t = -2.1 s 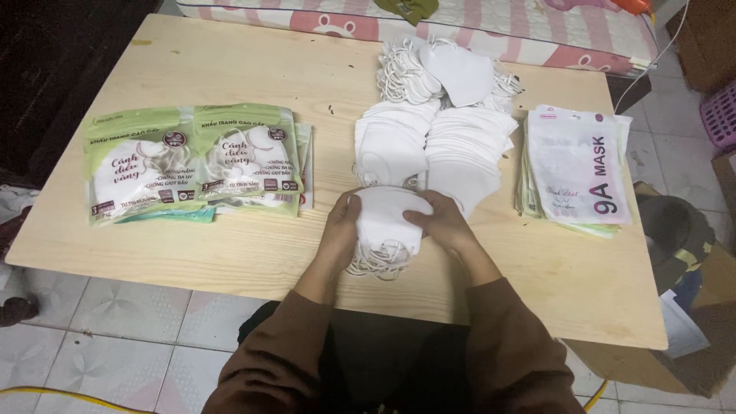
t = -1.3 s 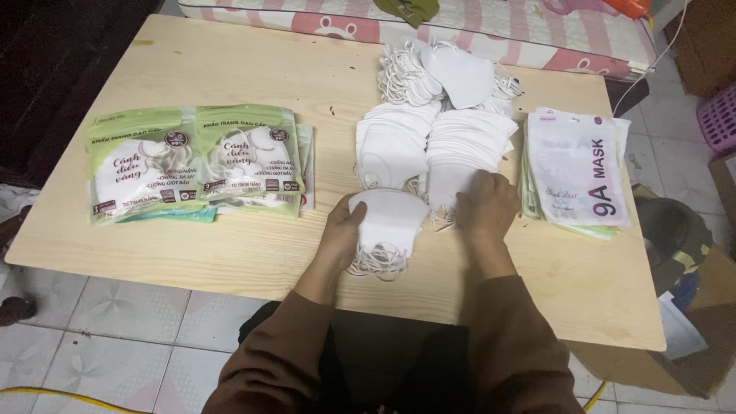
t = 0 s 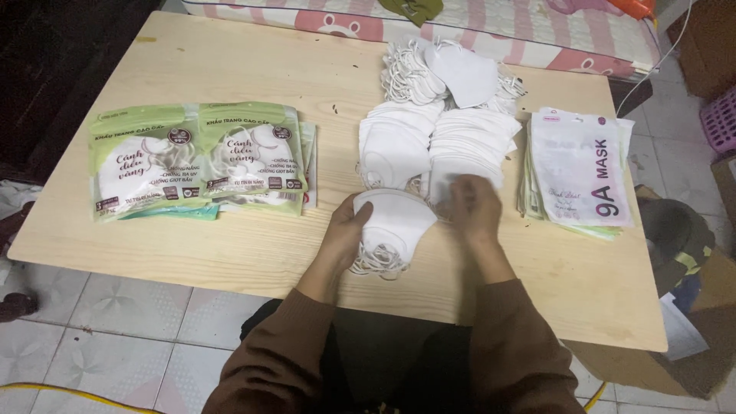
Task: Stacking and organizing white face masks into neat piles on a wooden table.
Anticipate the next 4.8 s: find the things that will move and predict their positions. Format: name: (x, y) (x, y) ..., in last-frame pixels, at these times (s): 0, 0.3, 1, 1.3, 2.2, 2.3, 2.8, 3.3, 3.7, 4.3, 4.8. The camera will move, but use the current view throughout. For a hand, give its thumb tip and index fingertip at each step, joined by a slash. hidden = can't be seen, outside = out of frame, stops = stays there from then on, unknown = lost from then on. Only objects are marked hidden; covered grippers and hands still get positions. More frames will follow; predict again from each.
white face mask: hidden (459, 184) (463, 178) (464, 173) (401, 214) (401, 214) (424, 207) (398, 225) hidden hidden hidden
white face mask: hidden hidden hidden hidden hidden hidden hidden hidden (459, 183) (441, 196) (401, 219)
left hand: (368, 203)/(372, 194) (372, 203)/(376, 196) (371, 205)/(375, 198) (369, 203)/(373, 196) (362, 194)/(373, 193) (371, 198)/(376, 194) (366, 196)/(372, 194) (378, 206)/(374, 196) (379, 213)/(379, 192) (377, 207)/(381, 203) (371, 198)/(382, 202)
right hand: (459, 183)/(461, 176) (470, 196)/(499, 168) (488, 177)/(498, 175) (505, 175)/(517, 170) (428, 200)/(434, 194) (426, 201)/(432, 195) (447, 189)/(453, 182) (439, 193)/(446, 184) (470, 193)/(505, 163) (469, 184)/(475, 174) (431, 198)/(425, 199)

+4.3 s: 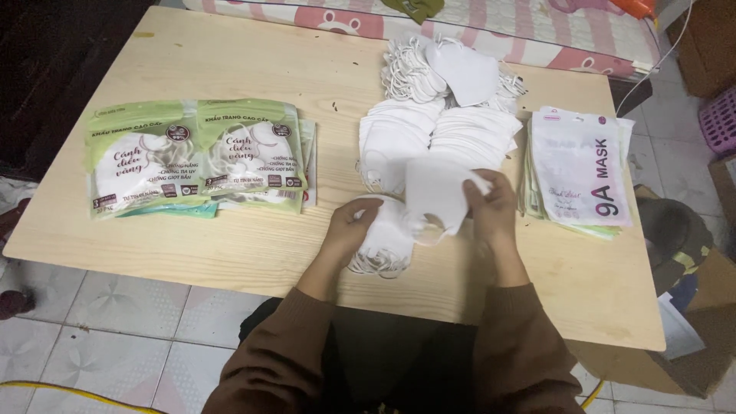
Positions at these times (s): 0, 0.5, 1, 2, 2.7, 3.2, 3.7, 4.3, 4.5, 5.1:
stack of white face masks: (383, 238) (390, 238) (386, 232) (386, 230) (381, 223) (384, 225) (385, 228) (382, 237) (388, 232) (392, 230)
white face mask: (440, 194) (400, 217) (442, 186) (387, 210) hidden hidden hidden hidden hidden hidden
white face mask: hidden hidden hidden hidden hidden hidden (460, 179) (412, 206) (393, 220) hidden
left hand: (376, 205)/(380, 201) (370, 196)/(381, 200) (366, 196)/(377, 199) (358, 196)/(363, 189) (344, 188)/(350, 185) (353, 192)/(360, 187) (363, 197)/(369, 192) (361, 193)/(371, 188) (360, 194)/(371, 190) (370, 199)/(373, 191)
right hand: (468, 182)/(474, 172) (430, 196)/(424, 197) (469, 180)/(462, 172) (433, 191)/(435, 184) (409, 162)/(423, 152) (479, 179)/(494, 163) (478, 177)/(489, 168) (427, 196)/(432, 186) (400, 205)/(406, 196) (463, 184)/(494, 152)

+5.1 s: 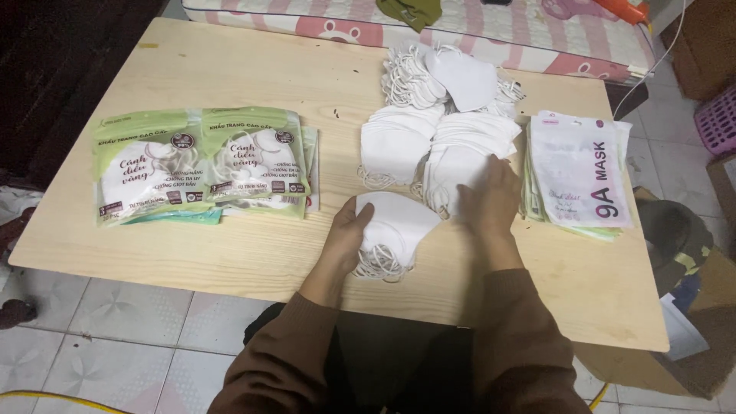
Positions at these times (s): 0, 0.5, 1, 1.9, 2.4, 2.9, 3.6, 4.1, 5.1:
white face mask: (453, 182) (453, 180) (404, 220) hidden hidden hidden hidden hidden hidden
white face mask: hidden hidden hidden (451, 185) (451, 187) (449, 185) (456, 179) (396, 224) hidden
right hand: (463, 187)/(492, 156) (471, 180)/(479, 173) (418, 205)/(422, 192) (464, 193)/(490, 162) (474, 189)/(483, 179) (458, 190)/(473, 177) (466, 175)/(484, 156) (409, 210)/(409, 193) (463, 194)/(481, 168)

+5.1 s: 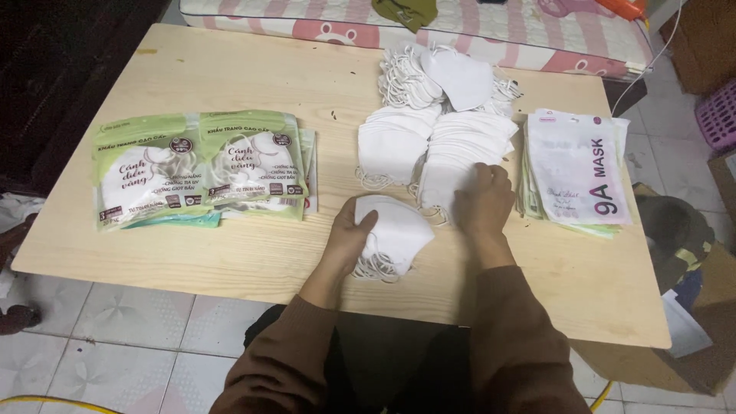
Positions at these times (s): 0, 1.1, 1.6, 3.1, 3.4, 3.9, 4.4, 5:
white face mask: (446, 186) (416, 215) (396, 231) hidden hidden hidden hidden hidden
white face mask: hidden hidden hidden (403, 221) (399, 227) (422, 194) (394, 225) hidden
left hand: (376, 211)/(371, 198) (366, 201)/(378, 207) (377, 213)/(378, 208) (359, 202)/(373, 198) (363, 202)/(376, 199) (361, 200)/(371, 196) (371, 205)/(378, 201) (371, 207)/(377, 200)
right hand: (461, 193)/(478, 167) (427, 193)/(426, 190) (446, 185)/(452, 179) (426, 201)/(428, 191) (417, 207)/(419, 198) (445, 182)/(448, 176) (407, 205)/(411, 200) (470, 193)/(486, 168)

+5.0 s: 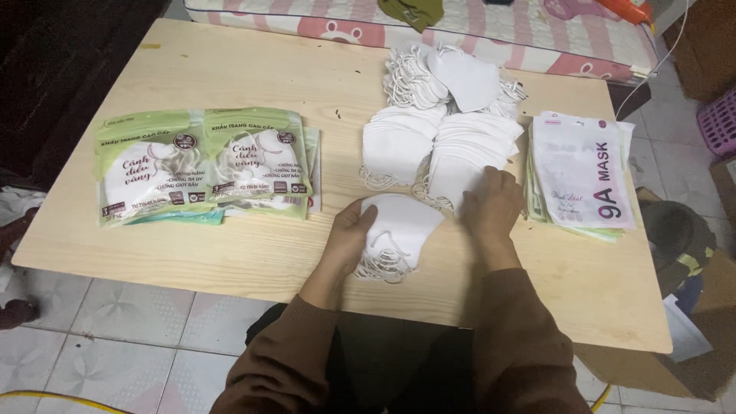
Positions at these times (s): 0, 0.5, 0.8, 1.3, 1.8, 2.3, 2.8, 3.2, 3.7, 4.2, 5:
stack of white face masks: (396, 235) (395, 235) (391, 245) (392, 242) (384, 246) (437, 186) (439, 184) (446, 178) stops
white face mask: (457, 181) (465, 167) (418, 213) (395, 218) (345, 187) (359, 190) (388, 219) (381, 213) (381, 212) (372, 203) (388, 230)
white face mask: hidden hidden hidden hidden hidden hidden hidden (438, 191) (441, 188) (424, 204) (399, 231)
left hand: (374, 206)/(380, 200) (372, 212)/(370, 191) (370, 203)/(380, 196) (372, 208)/(371, 202) (321, 196)/(325, 186) (333, 193)/(341, 192) (371, 206)/(380, 204) (367, 202)/(374, 196) (365, 202)/(370, 197) (353, 197)/(361, 189) (371, 205)/(385, 207)
right hand: (473, 194)/(490, 170) (497, 165)/(504, 164) (437, 195)/(439, 190) (421, 200)/(423, 195) (383, 244)/(396, 205) (445, 189)/(462, 160) (450, 186)/(459, 163) (463, 176)/(465, 172) (472, 174)/(468, 171) (449, 186)/(449, 180) (413, 210)/(409, 201)

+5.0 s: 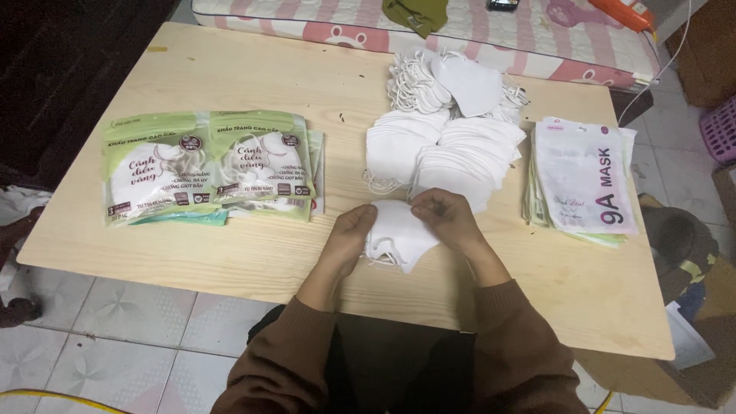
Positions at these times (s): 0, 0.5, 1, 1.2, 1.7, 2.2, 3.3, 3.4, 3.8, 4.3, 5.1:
white face mask: (391, 232) (395, 242) (392, 232) (394, 241) (401, 233) (399, 231) (388, 224) (385, 221) (386, 235) (392, 232) (379, 220)
white face mask: hidden hidden hidden hidden hidden hidden (446, 189) (449, 186) (399, 234) (398, 231) hidden
left hand: (375, 207)/(388, 209) (381, 212)/(390, 214) (374, 205)/(384, 209) (383, 211)/(393, 215) (382, 211)/(389, 210) (379, 210)/(386, 209) (371, 207)/(377, 201) (368, 205)/(374, 199) (370, 204)/(380, 202) (373, 209)/(380, 204) (365, 201)/(371, 195)
right hand: (416, 212)/(412, 204) (396, 220)/(393, 204) (405, 212)/(400, 205) (400, 215)/(396, 208) (408, 301)/(403, 293) unknown

